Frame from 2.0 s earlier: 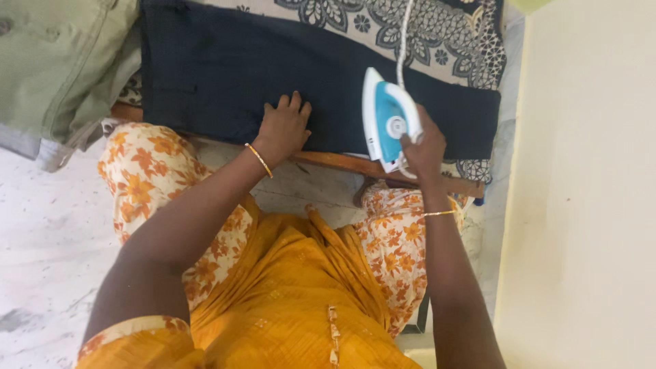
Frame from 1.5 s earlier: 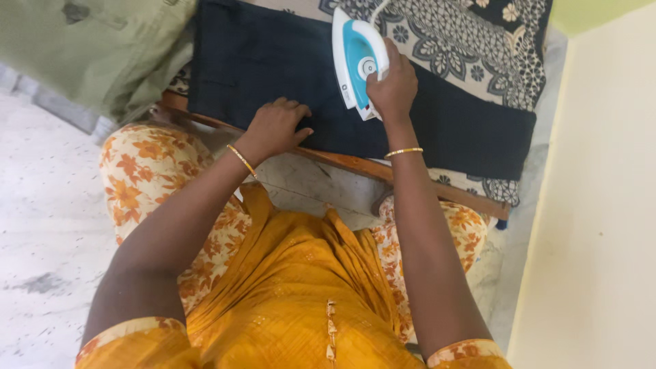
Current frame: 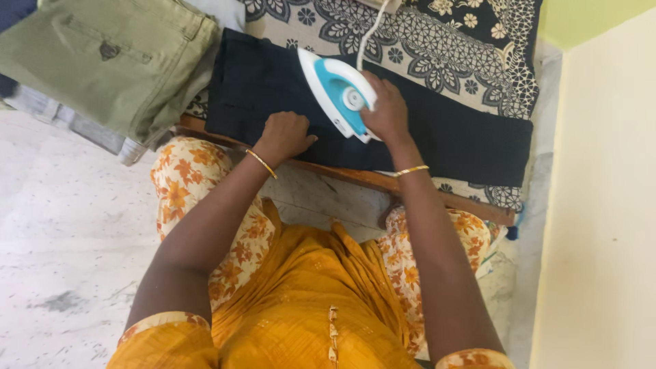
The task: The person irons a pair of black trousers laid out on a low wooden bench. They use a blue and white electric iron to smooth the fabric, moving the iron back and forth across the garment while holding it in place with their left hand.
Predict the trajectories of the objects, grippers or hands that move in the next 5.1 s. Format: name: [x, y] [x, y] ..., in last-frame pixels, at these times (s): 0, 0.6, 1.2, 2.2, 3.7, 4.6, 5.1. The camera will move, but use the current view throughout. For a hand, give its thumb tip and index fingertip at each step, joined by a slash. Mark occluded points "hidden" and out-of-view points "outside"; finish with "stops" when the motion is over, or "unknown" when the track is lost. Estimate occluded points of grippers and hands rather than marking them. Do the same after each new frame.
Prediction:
blue and white electric iron: [340, 94] [350, 107] [431, 131] [325, 117] [407, 119] [390, 122] [440, 139]
left hand: [316, 140]/[299, 132] [259, 81]/[227, 63] [250, 82]/[216, 65] [257, 95]/[239, 63] [300, 108]/[283, 72] [307, 109]/[290, 74] [307, 109]/[289, 74]
right hand: [364, 105]/[365, 72] [374, 115]/[371, 85] [445, 138]/[460, 112] [344, 116]/[352, 91] [423, 125]/[439, 102] [394, 125]/[417, 102] [455, 151]/[465, 126]

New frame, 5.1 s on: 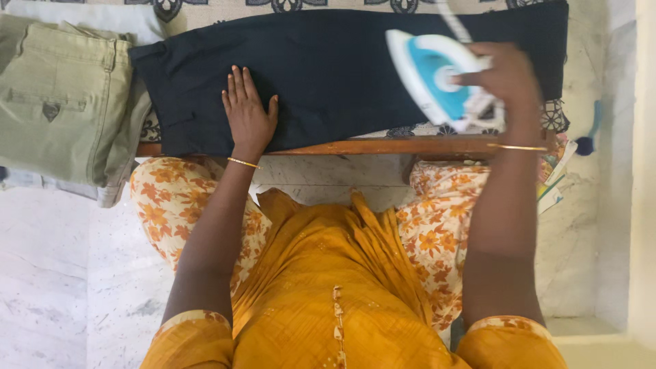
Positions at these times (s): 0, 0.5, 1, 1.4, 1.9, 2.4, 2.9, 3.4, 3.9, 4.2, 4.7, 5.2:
blue and white electric iron: [437, 78] [464, 60] [320, 80] [481, 65] [421, 65] [335, 74] [493, 65] [313, 80] [440, 78] [511, 82] [340, 76] [407, 74]
left hand: [274, 98]/[242, 69] [274, 99]/[247, 68] [280, 99]/[245, 70] [283, 103]/[248, 70] [285, 96]/[251, 68] [286, 95]/[252, 70] [292, 98]/[253, 69] [295, 97]/[256, 69] [293, 103]/[261, 71] [294, 101]/[263, 71] [253, 138]/[230, 77] [247, 141]/[228, 79]
right hand: [457, 87]/[466, 51] [473, 54]/[491, 42] [333, 83]/[336, 50] [495, 66]/[519, 46] [433, 62]/[446, 43] [349, 76]/[356, 45] [508, 60]/[529, 47] [329, 81]/[332, 48] [473, 88]/[468, 50] [553, 81]/[543, 56] [374, 65]/[355, 45] [446, 62]/[417, 52]

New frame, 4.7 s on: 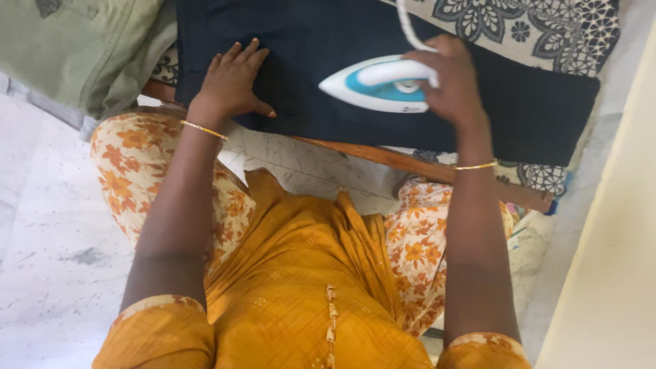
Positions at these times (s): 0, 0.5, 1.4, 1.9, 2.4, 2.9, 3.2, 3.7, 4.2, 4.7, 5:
blue and white electric iron: [383, 84] [445, 102] [358, 76] [514, 120] [350, 58] [327, 41] [363, 66] [301, 19] [441, 59] [550, 98] [585, 91]
left hand: [271, 118]/[264, 48] [262, 119]/[260, 50] [257, 118]/[255, 46] [274, 95]/[252, 35] [270, 88]/[239, 40] [265, 86]/[234, 42] [259, 88]/[233, 35] [254, 33]/outside [266, 59]/outside [260, 61]/outside [278, 68]/[266, 21]
right hand: [418, 84]/[409, 59] [482, 102]/[462, 85] [396, 75]/[386, 47] [548, 127]/[549, 101] [379, 48]/[369, 22] [367, 29]/[347, 4] [390, 57]/[386, 33] [336, 4]/outside [489, 55]/[484, 33] [581, 119]/[602, 99] [609, 109]/[647, 94]

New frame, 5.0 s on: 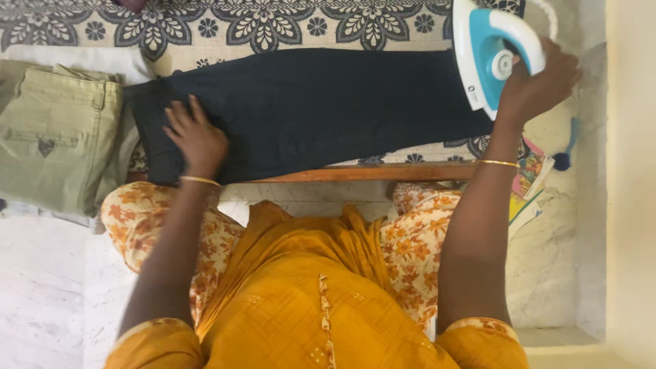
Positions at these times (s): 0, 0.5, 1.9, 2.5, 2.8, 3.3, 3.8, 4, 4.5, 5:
blue and white electric iron: [492, 55] [423, 25] [389, 27] stops
black trousers: [318, 109] [318, 109] [338, 103] [303, 110] [291, 105] [282, 107] [287, 129] [288, 111] [294, 107] [297, 108]
left hand: [213, 128]/[189, 96] [234, 134]/[212, 104] [226, 129]/[205, 102] [245, 122]/[226, 103] [236, 113]/[276, 108] [261, 106]/[261, 95] [262, 113]/[260, 105] [254, 98]/[255, 91] [273, 115]/[265, 97] [300, 95]/[285, 85]
right hand: [519, 64]/[541, 40] [450, 17]/[450, 3] [579, 91]/[576, 90] [415, 108]/[411, 79] [317, 152]/[300, 127] [367, 125]/[385, 90] [290, 186]/[289, 166] [339, 115]/[346, 101] [413, 85]/[426, 74] [409, 94]/[422, 84]

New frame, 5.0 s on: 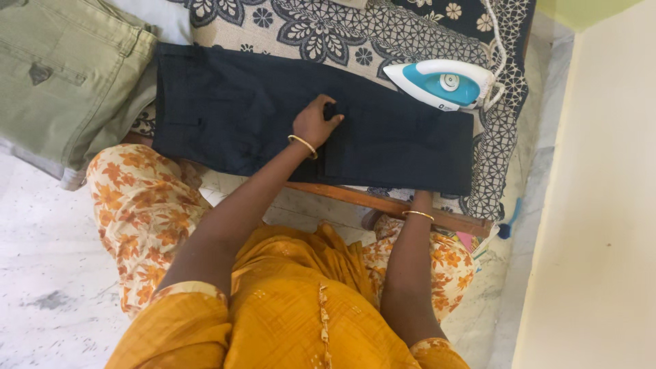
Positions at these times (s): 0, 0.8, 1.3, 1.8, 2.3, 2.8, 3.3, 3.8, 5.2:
blue and white electric iron: [441, 84] [441, 84] [441, 84] [441, 84] [441, 84] [441, 84] [441, 84] [441, 84] [334, 137]
black trousers: [320, 123] [321, 115] [327, 120] [274, 112] [271, 100] [276, 96] [338, 131] [341, 117] [341, 117]
left hand: [341, 114]/[329, 100] [328, 119]/[318, 88] [312, 169]/[324, 150] [295, 117]/[303, 102] [235, 93]/[230, 79] [202, 92]/[165, 78] [269, 121]/[255, 109] [280, 135]/[268, 117] [260, 129]/[256, 108]
right hand: [423, 144]/[433, 140] [430, 164]/[440, 160] [468, 175]/[479, 164] [361, 93]/[368, 76] [303, 139]/[323, 110] [328, 122]/[338, 112] [395, 155]/[401, 143] [492, 109]/[539, 88] [348, 136]/[363, 123]

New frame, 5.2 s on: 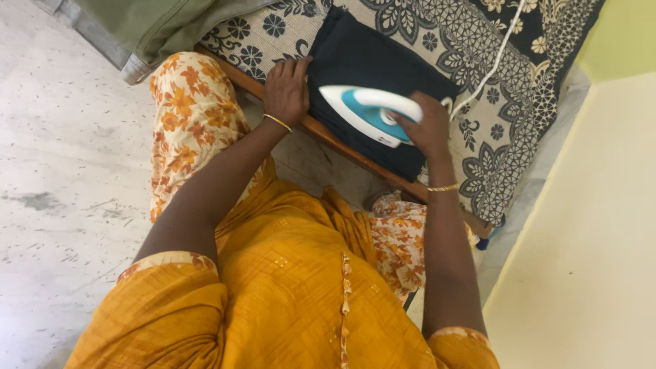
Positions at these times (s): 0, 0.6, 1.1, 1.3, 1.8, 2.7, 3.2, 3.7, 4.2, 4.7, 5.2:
blue and white electric iron: [373, 113] [445, 143] [381, 88] [413, 95] [400, 73] [392, 98] [407, 134] [391, 150] [360, 110] [444, 165] [422, 89]
left hand: [303, 80]/[307, 56] [300, 85]/[322, 62] [315, 81]/[328, 56] [318, 82]/[329, 54] [320, 86]/[327, 51] [330, 69]/[315, 30] [369, 225]/[395, 197] [382, 279]/[417, 266] [392, 271]/[429, 257] [342, 80]/[342, 48] [340, 87]/[341, 54]
right hand: [390, 116]/[408, 108] [459, 145]/[469, 137] [398, 92]/[415, 81] [428, 99]/[446, 94] [415, 74]/[431, 68] [404, 101]/[420, 98] [422, 129]/[435, 128] [402, 146]/[415, 143] [372, 104]/[385, 108] [464, 165]/[473, 166] [434, 86]/[451, 76]

